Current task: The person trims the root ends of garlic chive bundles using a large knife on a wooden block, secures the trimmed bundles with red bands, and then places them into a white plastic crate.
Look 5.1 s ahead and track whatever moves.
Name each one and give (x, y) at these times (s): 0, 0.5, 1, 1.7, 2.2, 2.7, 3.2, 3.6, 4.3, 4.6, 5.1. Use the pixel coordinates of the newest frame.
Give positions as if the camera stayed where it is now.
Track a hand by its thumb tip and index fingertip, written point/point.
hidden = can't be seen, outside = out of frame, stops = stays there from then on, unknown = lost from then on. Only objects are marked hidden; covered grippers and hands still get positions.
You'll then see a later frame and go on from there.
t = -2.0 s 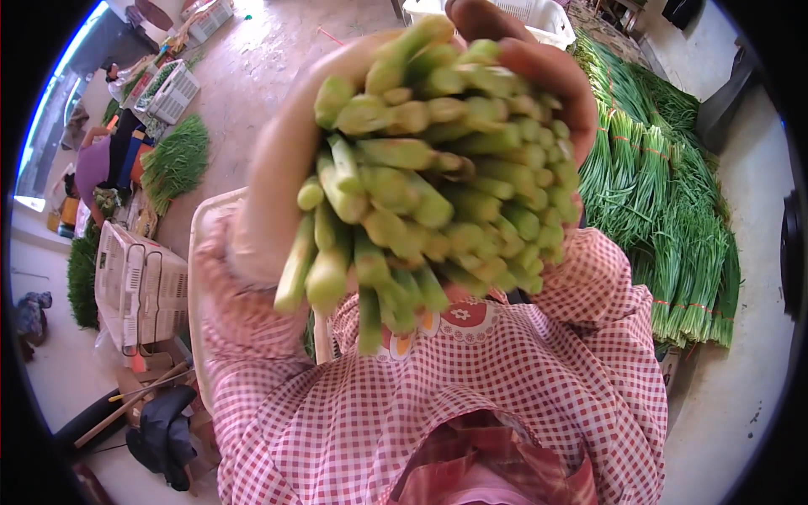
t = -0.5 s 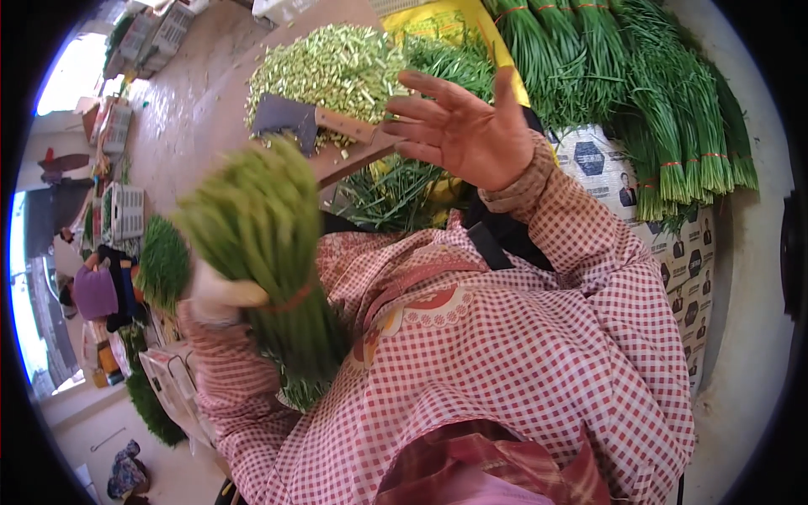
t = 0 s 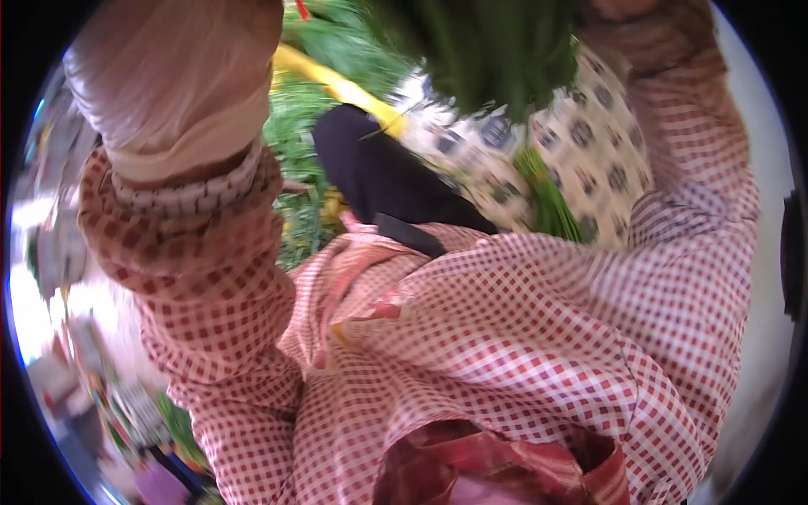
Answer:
garlic chive bundle with red band: (492, 50) (585, 260) (553, 202) (524, 205) (524, 205) (524, 205) (524, 205) (524, 205) hidden hidden hidden
garlic chive bundle with red band: (404, 31) (404, 31) (404, 31) (404, 31) outside outside (498, 49) (440, 35) (279, 329) (279, 336) (280, 355)
cleaver with wooden handle: (185, 236) (185, 236) (185, 236) (185, 236) (185, 236) (185, 236) (185, 236) (185, 236) (189, 228) (199, 226) (192, 229)

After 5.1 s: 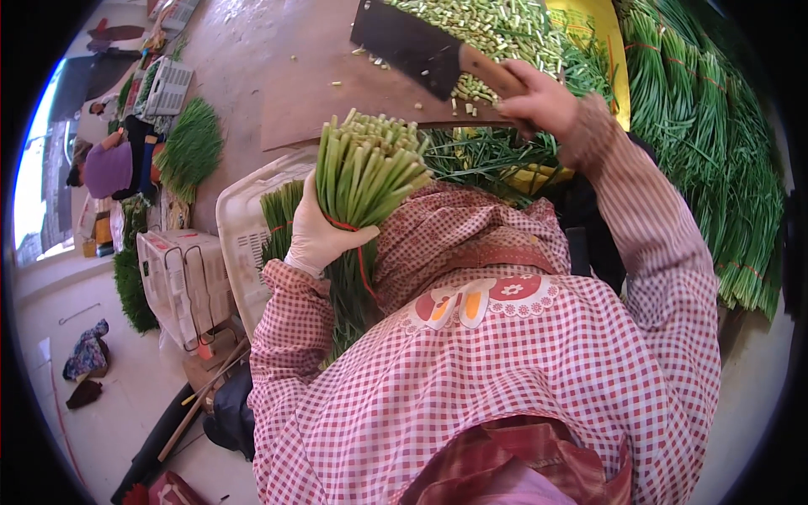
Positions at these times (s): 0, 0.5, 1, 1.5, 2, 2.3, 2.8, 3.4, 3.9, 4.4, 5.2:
garlic chive bundle with red band: (356, 215) (324, 169) (348, 107) (365, 94) (370, 106) (359, 108) (362, 133) (340, 123) (327, 122) (323, 123) (332, 116)
cleaver with wooden handle: (439, 61) (427, 87) (469, 68) (439, 86) (463, 80) (462, 71) (469, 62) (473, 55) (475, 85) (476, 88) (437, 63)
left hand: (379, 227)/(339, 159) (341, 173)/(293, 108) (371, 136)/(333, 66) (401, 121)/(363, 50) (404, 137)/(373, 60) (406, 126)/(375, 65) (397, 120)/(363, 54) (418, 128)/(388, 78) (420, 121)/(390, 79) (423, 121)/(396, 75) (430, 122)/(411, 81)
right hand: (500, 104)/(489, 74) (475, 156)/(464, 103) (501, 120)/(501, 93) (479, 154)/(476, 117) (479, 108)/(476, 84) (481, 98)/(476, 81) (494, 92)/(497, 76) (502, 84)/(499, 65) (519, 129)/(518, 105) (520, 132)/(516, 103) (489, 103)/(486, 90)

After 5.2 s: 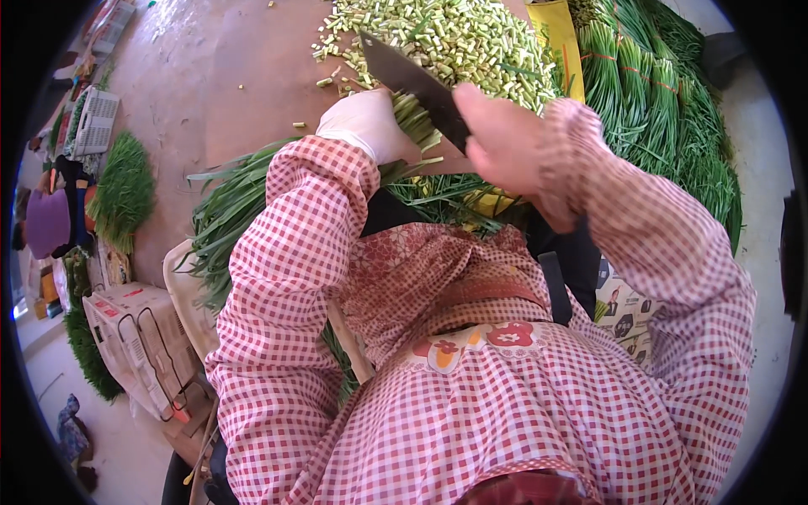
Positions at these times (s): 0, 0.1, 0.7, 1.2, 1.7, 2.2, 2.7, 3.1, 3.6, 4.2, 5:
garlic chive bundle with red band: (297, 158) (300, 151) (309, 153) (321, 148) (345, 234) (332, 246) (320, 309) (304, 237) (323, 242) (269, 259) (288, 249)
cleaver with wooden handle: (436, 104) (426, 88) (473, 122) (426, 70) (415, 120) stops
left hand: (411, 162)/(382, 110) (418, 158)/(386, 110) (422, 160)/(392, 113) (420, 151)/(388, 103) (416, 246)/(415, 182) (398, 323)/(386, 305) (286, 348)/(293, 258) (258, 265)/(292, 191) (275, 254)/(298, 196) (219, 285)/(253, 214) (219, 275)/(280, 206)
right hand: (480, 143)/(475, 127) (464, 118)/(457, 104) (502, 154)/(495, 129) (446, 98)/(440, 77) (386, 132)/(384, 117) (428, 264)/(388, 211) (433, 322)/(367, 246) (475, 200)/(454, 161) (441, 280)/(436, 269) (503, 273)/(487, 246) (473, 272)/(475, 260)

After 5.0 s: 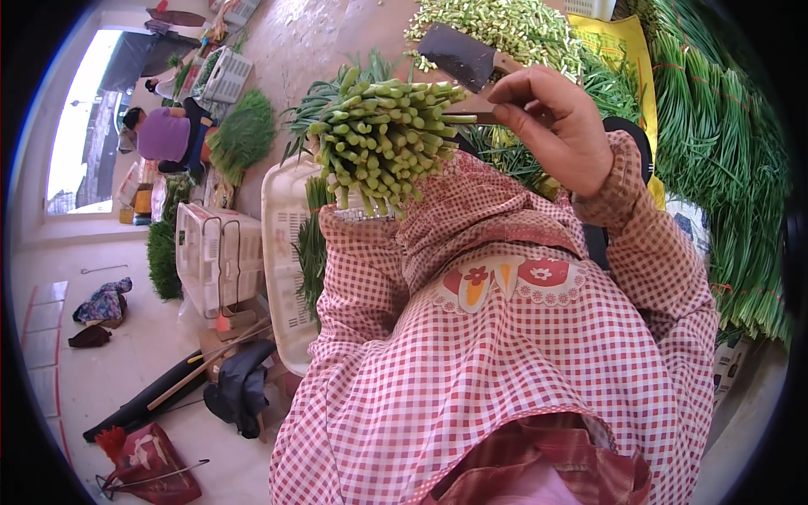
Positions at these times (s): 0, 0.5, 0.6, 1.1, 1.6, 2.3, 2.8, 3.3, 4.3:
garlic chive bundle with red band: (372, 133) (351, 127) (335, 119) (432, 156) (462, 162) (423, 167) (415, 155) (396, 173) (483, 159)
left hand: (317, 138)/(374, 99) (292, 125)/(338, 90) (292, 117)/(334, 93) (393, 237)/(385, 188) (434, 196)/(423, 148) (376, 163)/(382, 151) (374, 186)/(369, 165) (361, 154)/(358, 141) (432, 185)/(431, 158)
right hand: (490, 121)/(488, 108) (524, 159)/(531, 148) (526, 170)/(525, 155) (475, 153)/(447, 143) (493, 152)/(469, 150) (519, 138)/(502, 143) (549, 111)/(522, 110) (590, 127)/(573, 124) (536, 192)/(507, 166)

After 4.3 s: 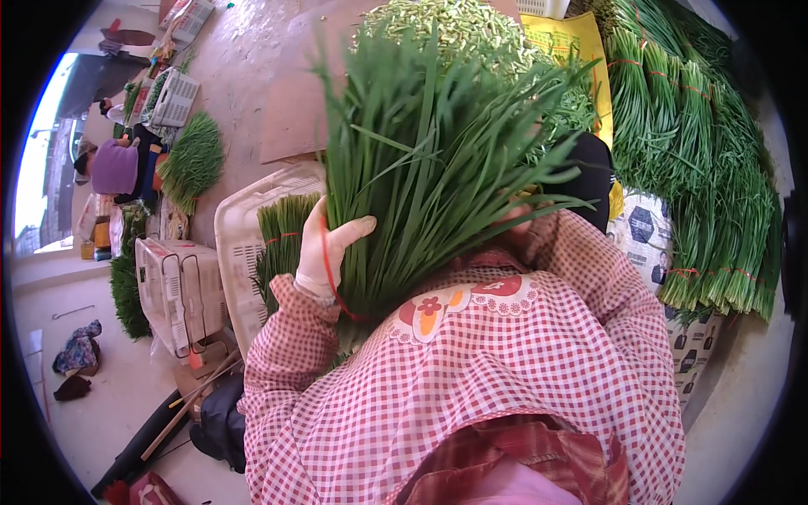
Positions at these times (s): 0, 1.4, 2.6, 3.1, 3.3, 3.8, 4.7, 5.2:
garlic chive bundle with red band: (423, 189) (387, 190) (429, 192) (392, 271) (409, 251) (304, 159) (236, 189) (314, 81)
left hand: (371, 223)/(369, 192) (334, 224)/(339, 205) (403, 250)/(380, 202) (292, 302)/(285, 282) (354, 322)/(349, 299) (401, 231)/(308, 152) (238, 205)/(237, 172) (322, 221)/(321, 209)
right hand: (480, 221)/(449, 191) (586, 81)/(579, 69) (462, 47)/(450, 33) (430, 275)/(359, 235) (438, 257)/(376, 215) (344, 175)/(246, 48) (271, 159)/(269, 118) (337, 97)/(331, 52)

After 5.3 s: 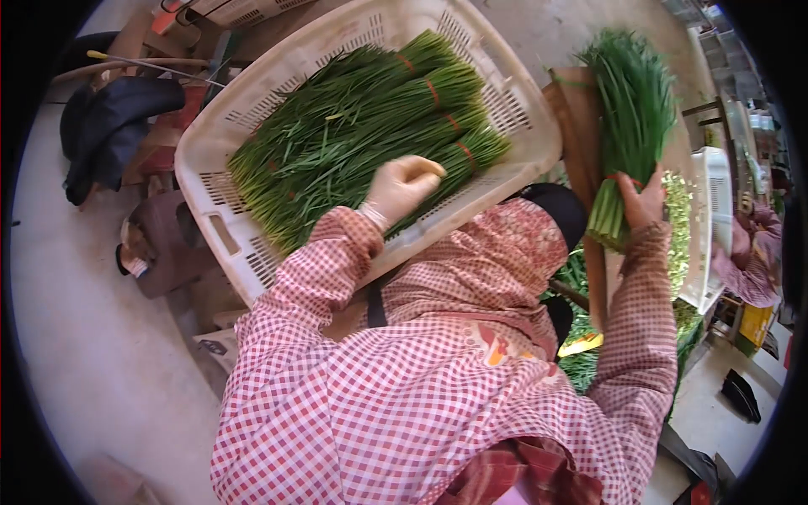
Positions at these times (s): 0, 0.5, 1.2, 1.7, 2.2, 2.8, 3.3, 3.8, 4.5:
garlic chive bundle with red band: (629, 136) (634, 150) (638, 154) (638, 169) (638, 174) stops
left hand: (440, 176)/(446, 170) (340, 129)/(331, 126) (330, 114)/(330, 110) (332, 113)/(334, 107) (330, 122)/(332, 114) (330, 132)/(329, 117) (322, 115)/(328, 108) (319, 124)/(324, 119) (352, 81)/(351, 81)
right hand: (624, 175)/(658, 163) (636, 193)/(661, 180) (638, 197)/(660, 186) (639, 207)/(657, 193) (640, 214)/(658, 200) (643, 217)/(660, 199) (648, 219)/(663, 203) (649, 217)/(664, 200) (643, 213)/(659, 196)

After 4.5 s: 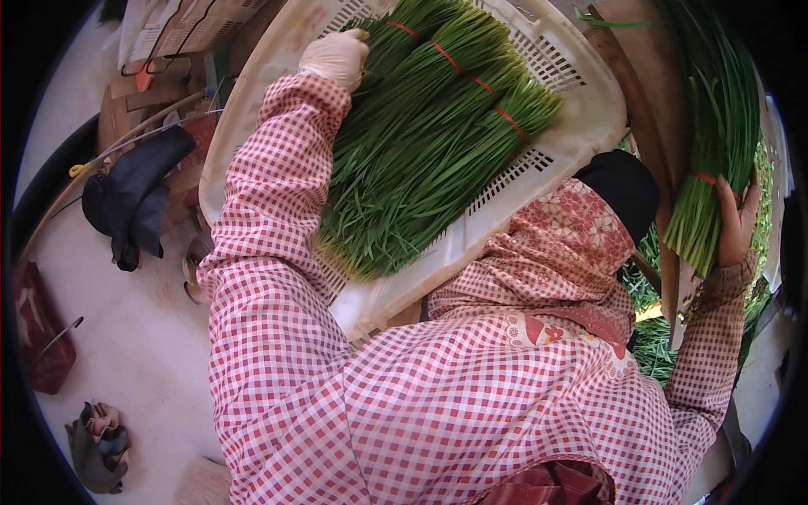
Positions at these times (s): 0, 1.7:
left hand: (352, 64)/(352, 64) (358, 94)/(353, 90)

